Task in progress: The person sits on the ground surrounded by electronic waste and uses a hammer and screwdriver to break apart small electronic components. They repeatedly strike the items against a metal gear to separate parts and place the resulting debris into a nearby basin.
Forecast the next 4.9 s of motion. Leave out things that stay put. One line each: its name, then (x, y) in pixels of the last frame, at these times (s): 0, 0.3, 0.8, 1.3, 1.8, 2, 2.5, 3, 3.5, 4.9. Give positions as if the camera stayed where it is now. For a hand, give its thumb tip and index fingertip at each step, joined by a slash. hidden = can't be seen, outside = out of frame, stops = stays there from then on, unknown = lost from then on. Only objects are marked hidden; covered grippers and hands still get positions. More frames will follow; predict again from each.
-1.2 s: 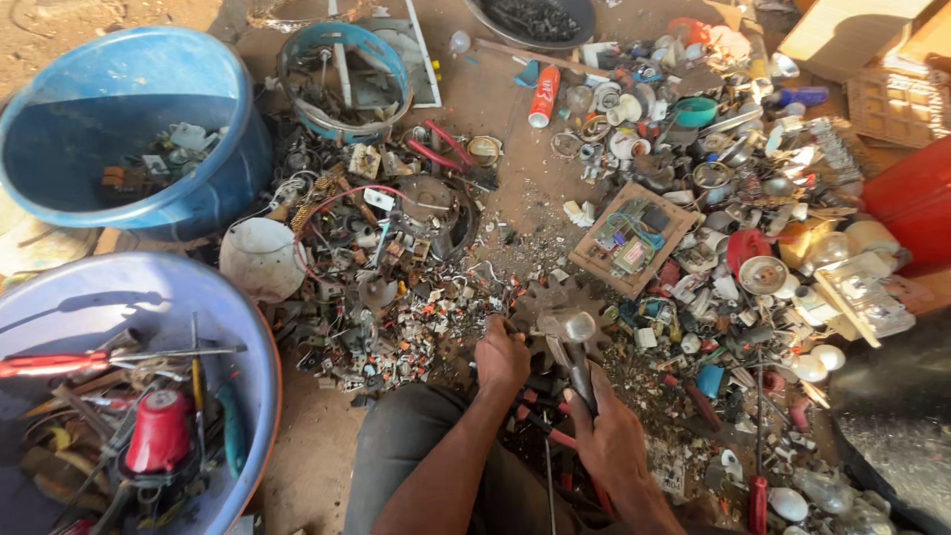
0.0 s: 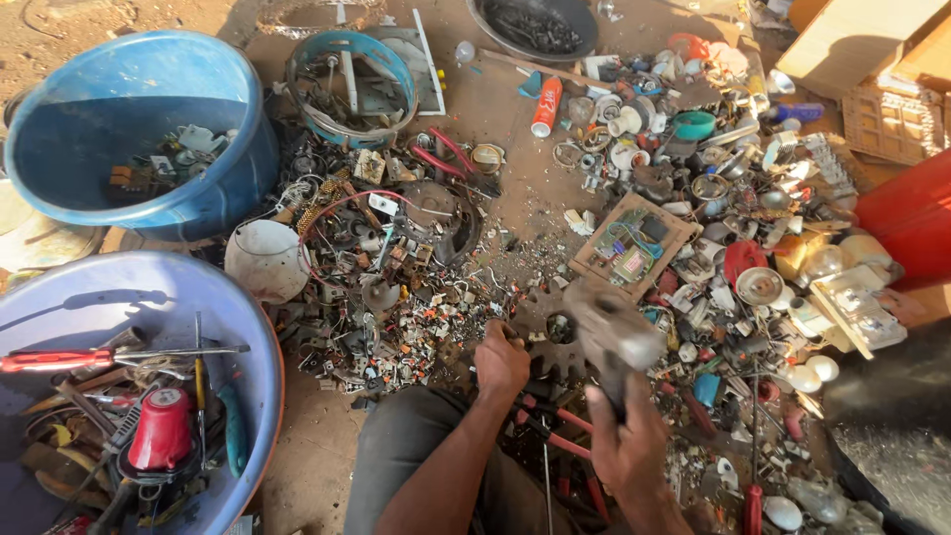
metal hammer with dark handle: (612, 349) (558, 356) (561, 360) (675, 392) (596, 387) (596, 394) (584, 399) stops
small dark electronic component: (516, 336) (515, 335) (509, 337) (512, 335) (507, 328) (531, 370) (599, 489) (631, 510) outside outside
left hand: (516, 340)/(506, 338) (513, 341)/(504, 335) (512, 345)/(502, 337) (512, 341)/(503, 339) (522, 337)/(518, 330) (552, 378)/(553, 370) (596, 488)/(593, 494) (579, 524)/outside (577, 534)/outside (468, 409)/(477, 397)
right hand: (595, 394)/(613, 366) (564, 389)/(574, 357) (575, 385)/(581, 367) (599, 392)/(610, 381) (580, 406)/(581, 407) (593, 412)/(604, 397) (612, 489)/(603, 485) (637, 503)/(640, 477) outside outside

